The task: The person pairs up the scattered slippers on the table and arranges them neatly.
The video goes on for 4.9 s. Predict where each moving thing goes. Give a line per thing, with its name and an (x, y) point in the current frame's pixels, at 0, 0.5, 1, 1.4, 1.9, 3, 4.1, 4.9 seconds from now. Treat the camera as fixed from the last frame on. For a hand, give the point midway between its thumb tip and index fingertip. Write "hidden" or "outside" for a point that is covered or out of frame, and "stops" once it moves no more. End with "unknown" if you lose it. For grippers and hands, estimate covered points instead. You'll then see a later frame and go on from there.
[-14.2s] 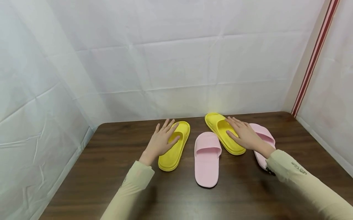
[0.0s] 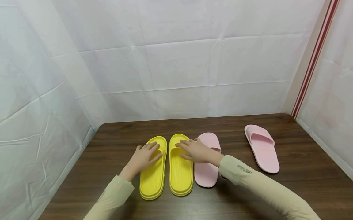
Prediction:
left hand: (159, 148) (157, 155) (158, 166) (158, 177) (159, 182) (162, 176) (163, 175) (170, 170)
right hand: (174, 148) (175, 156) (173, 166) (172, 175) (172, 182) (174, 176) (181, 171) (194, 169)

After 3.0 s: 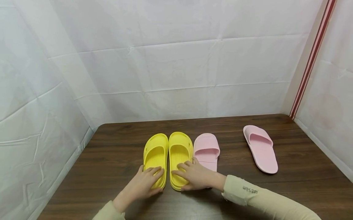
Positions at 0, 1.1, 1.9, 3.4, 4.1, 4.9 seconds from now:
left hand: (161, 177) (161, 176) (169, 171) (198, 174) (204, 176) (204, 177)
right hand: (173, 177) (180, 172) (193, 170) (232, 167) (247, 162) (253, 162)

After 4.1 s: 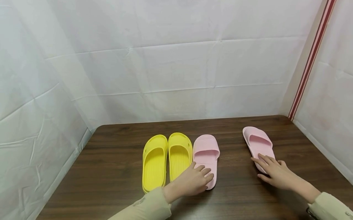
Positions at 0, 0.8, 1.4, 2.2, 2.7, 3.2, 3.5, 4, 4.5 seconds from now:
pink slipper: (261, 150) (260, 150) (260, 150) (253, 152) (247, 155) (241, 156) (237, 157) (232, 157) (231, 157)
right hand: (247, 164) (253, 163) (252, 163) (246, 166) (240, 168) (234, 169) (231, 170) (226, 171) (225, 170)

